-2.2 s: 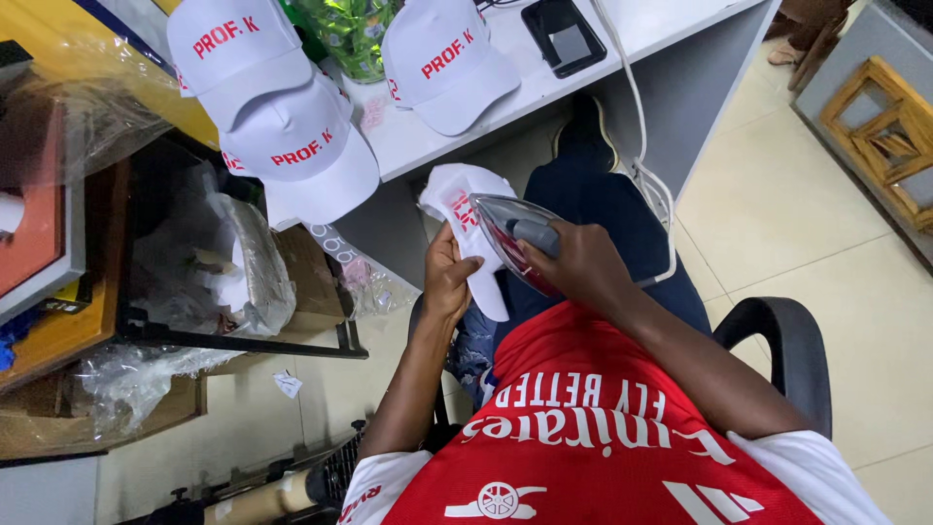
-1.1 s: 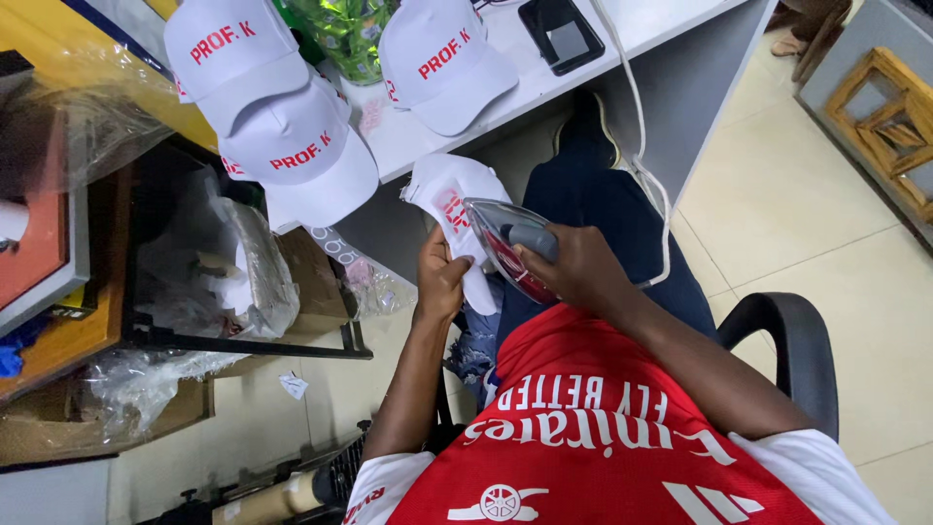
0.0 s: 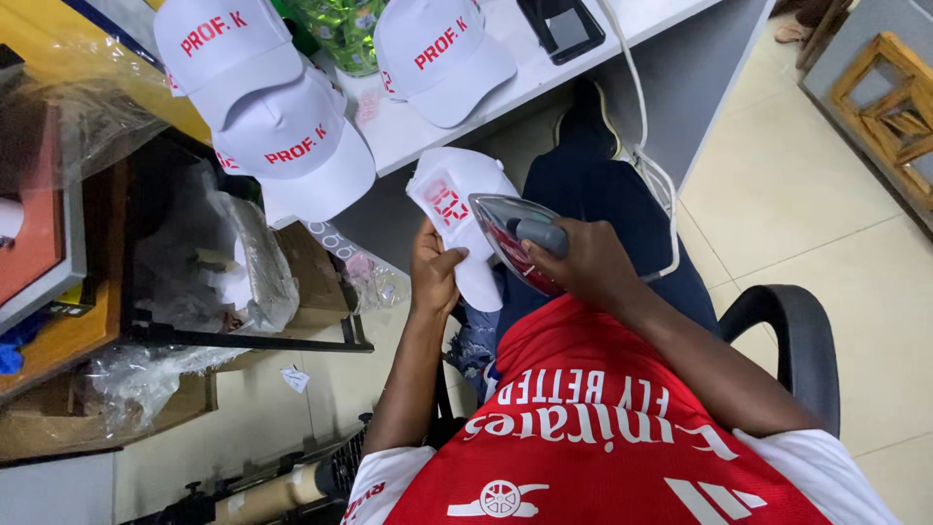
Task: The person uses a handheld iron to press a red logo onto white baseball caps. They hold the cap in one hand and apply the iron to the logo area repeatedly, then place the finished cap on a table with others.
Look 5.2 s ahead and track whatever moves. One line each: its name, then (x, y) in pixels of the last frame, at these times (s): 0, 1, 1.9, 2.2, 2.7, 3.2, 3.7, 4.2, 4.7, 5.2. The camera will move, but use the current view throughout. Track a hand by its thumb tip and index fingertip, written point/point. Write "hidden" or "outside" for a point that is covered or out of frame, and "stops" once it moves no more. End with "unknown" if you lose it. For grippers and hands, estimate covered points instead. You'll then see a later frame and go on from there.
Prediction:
white baseball cap with red logo: (458, 204) (458, 197) (475, 240) (453, 202) (467, 191) (458, 179) (461, 182) stops
clear transfer film: (445, 201) (454, 199) (466, 229) (441, 204) (457, 191) (446, 187) stops
left hand: (469, 255)/(453, 206) (476, 252)/(464, 203) (480, 261)/(481, 243) (468, 233)/(458, 213) (480, 237)/(472, 199) (475, 235)/(469, 198) (476, 240)/(469, 203) (478, 239)/(472, 202) (471, 239)/(465, 205) (476, 239)/(461, 194)

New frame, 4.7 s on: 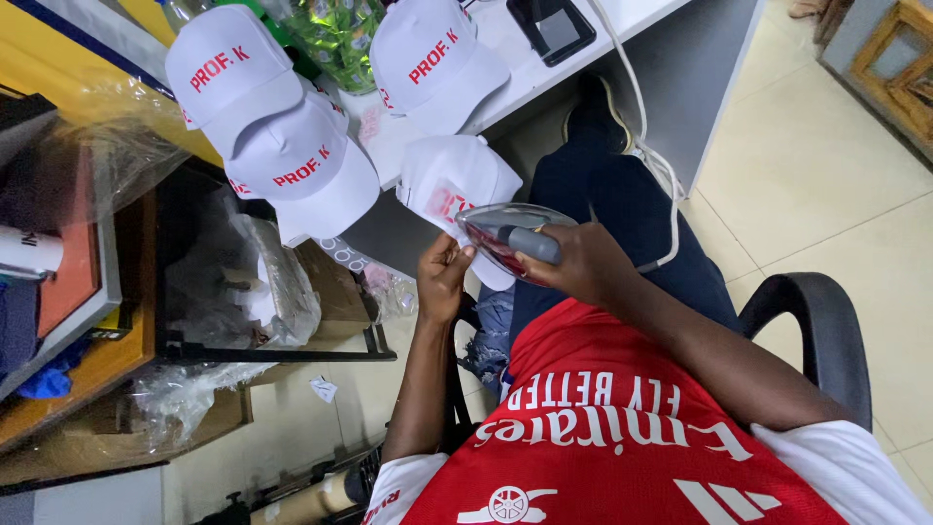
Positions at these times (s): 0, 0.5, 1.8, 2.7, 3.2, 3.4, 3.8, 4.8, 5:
white baseball cap with red logo: (459, 187) (462, 193) (455, 196) (457, 197) (464, 204) (460, 203) (507, 232) (607, 104) (609, 104)
gray and red clothes iron: (518, 239) (521, 237) (525, 234) (524, 237) (526, 237) (525, 235) (633, 118) outside outside
clear transfer film: (448, 201) (449, 197) (450, 211) (456, 220) (460, 214) (459, 216) (484, 215) (575, 85) (579, 87)
left hand: (474, 247)/(466, 214) (477, 247)/(460, 204) (484, 254)/(461, 216) (486, 256)/(474, 223) (494, 260)/(493, 232) (489, 260)/(486, 231) (491, 259)/(492, 220) (584, 124)/(587, 94) (589, 118)/(593, 96)
right hand: (516, 258)/(534, 248) (518, 257)/(540, 243) (513, 254)/(538, 247) (521, 249)/(540, 244) (514, 252)/(538, 245) (521, 251)/(544, 244) (638, 97)/(662, 136) outside outside

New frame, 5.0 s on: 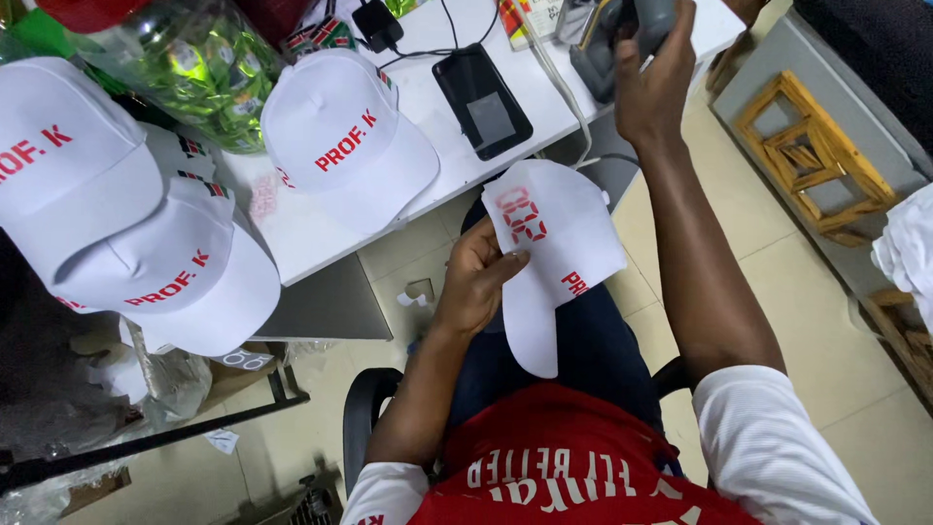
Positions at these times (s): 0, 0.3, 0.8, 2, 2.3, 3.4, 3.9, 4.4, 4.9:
white baseball cap with red logo: (551, 241) (543, 240) (527, 256) (512, 315) (504, 309) (491, 348) (499, 341) (493, 330) (459, 307)
gray and red clothes iron: (620, 38) (608, 56) (608, 56) (608, 56) (608, 56) (608, 56) (608, 56) (608, 51) (602, 216)
clear transfer film: (519, 216) (513, 216) (510, 242) (502, 324) (497, 326) (489, 341) (481, 335) (476, 329) (457, 322)
left hand: (529, 253)/(533, 227) (525, 248)/(529, 224) (521, 269)/(522, 242) (458, 303)/(503, 286) (467, 313)/(499, 291) (478, 344)/(501, 344) (467, 335)/(479, 353) (463, 332)/(480, 345) (447, 326)/(445, 358)
right hand: (631, 51)/outside (708, 62)/(724, 67) (531, 273)/(536, 264) (523, 352)/(532, 349) (520, 357)/(521, 354) (493, 368)/(489, 337) (604, 222)/(632, 180) (628, 16)/(645, 2) (612, 244)/(625, 236)

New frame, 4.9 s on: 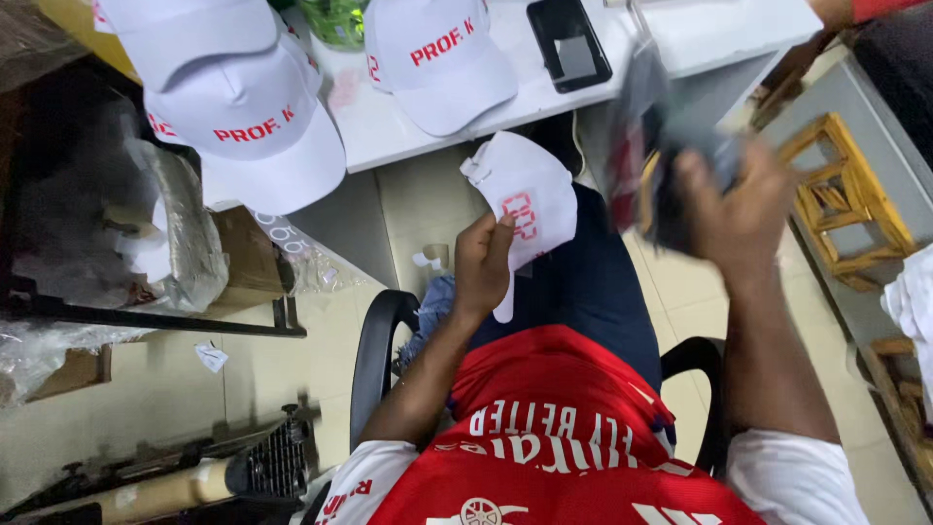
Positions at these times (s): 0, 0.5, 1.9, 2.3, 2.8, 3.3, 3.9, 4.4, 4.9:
white baseball cap with red logo: (523, 201) (510, 186) (509, 195) (508, 198) (523, 202) (512, 208) (508, 203) (503, 210) (507, 198)
gray and red clothes iron: (663, 160) (576, 264) (562, 265) (561, 264) (550, 270) (564, 267) (549, 271) (567, 260) (556, 268)
clear transfer film: (518, 216) (508, 209) (509, 223) (508, 224) (520, 210) (502, 210) (501, 204) (490, 201) (499, 202)
left hand: (508, 217)/(498, 249) (506, 221)/(525, 195) (457, 216)/(517, 198) (460, 219)/(515, 203) (470, 222)/(519, 199) (497, 224)/(503, 186) (465, 221)/(489, 184) (483, 217)/(483, 180) (484, 223)/(493, 184)
right hand: (686, 154)/(695, 156) (587, 266)/(611, 265) (572, 278)/(591, 267) (570, 278)/(589, 271) (556, 290)/(576, 271) (574, 278)/(593, 264) (552, 301)/(569, 273) (571, 284)/(595, 267) (562, 287)/(584, 271)

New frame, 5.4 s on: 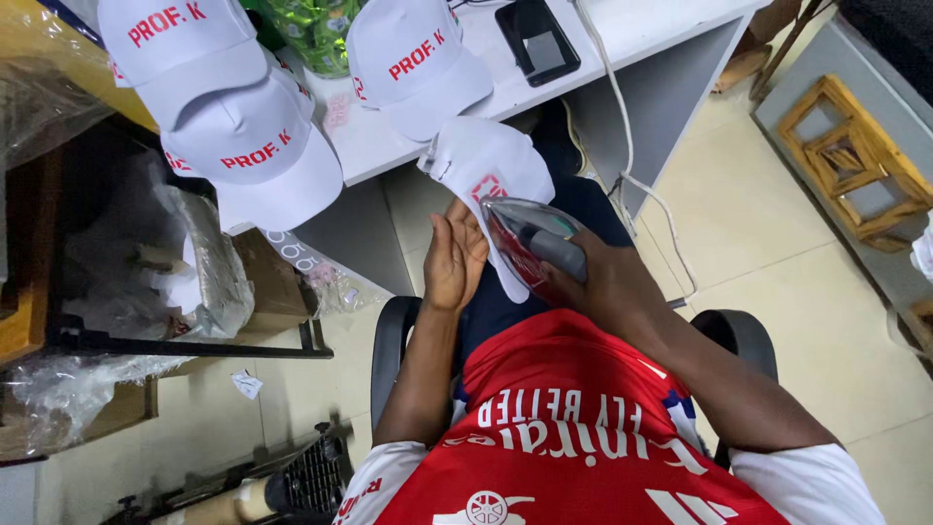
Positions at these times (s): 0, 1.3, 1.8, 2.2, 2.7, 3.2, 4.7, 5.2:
white baseball cap with red logo: (490, 176) (487, 173) (492, 178) (479, 186) (487, 186) (489, 176) (511, 215) (527, 222)
gray and red clothes iron: (535, 246) (536, 231) (530, 241) (548, 236) (542, 240) (543, 242) (679, 124) outside
clear transfer film: (487, 190) (483, 204) (490, 192) (477, 186) (474, 190) (475, 185) (487, 198) (509, 208)
left hand: (431, 214)/(476, 174) (466, 207)/(483, 235) (452, 211)/(484, 231) (462, 209)/(463, 173) (467, 215)/(469, 183) (468, 214)/(478, 189) (470, 209)/(490, 206) (491, 217)/(512, 217)
right hand: (540, 266)/(563, 248) (536, 255)/(564, 238) (525, 263)/(551, 241) (552, 251)/(575, 238) (546, 261)/(569, 243) (550, 268)/(568, 246) (701, 101)/(722, 109) outside

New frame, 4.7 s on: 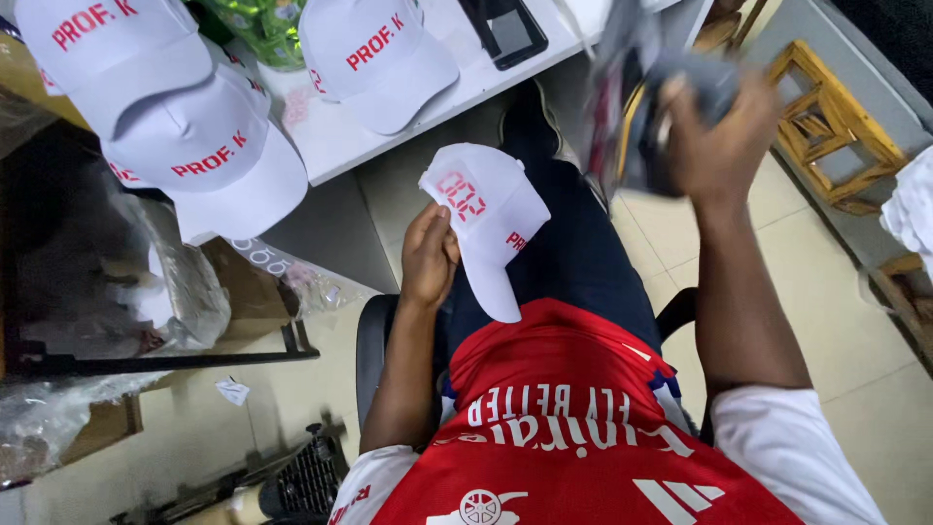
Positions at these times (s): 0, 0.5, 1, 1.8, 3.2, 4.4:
white baseball cap with red logo: (487, 211) (504, 218) (494, 199) (502, 223) (480, 203) (454, 206)
gray and red clothes iron: (653, 109) outside outside stops
clear transfer film: (461, 195) (484, 204) (474, 185) (487, 190) (451, 145) (544, 164)
left hand: (444, 208)/(465, 204) (467, 215)/(488, 214) (458, 198)/(479, 187) (452, 188)/(485, 190) (449, 215)/(506, 182) (383, 209)/(410, 194)
right hand: (674, 85)/(695, 93) outside outside (500, 223)/(496, 194) (475, 140)/(469, 140) (545, 152)/(560, 112)

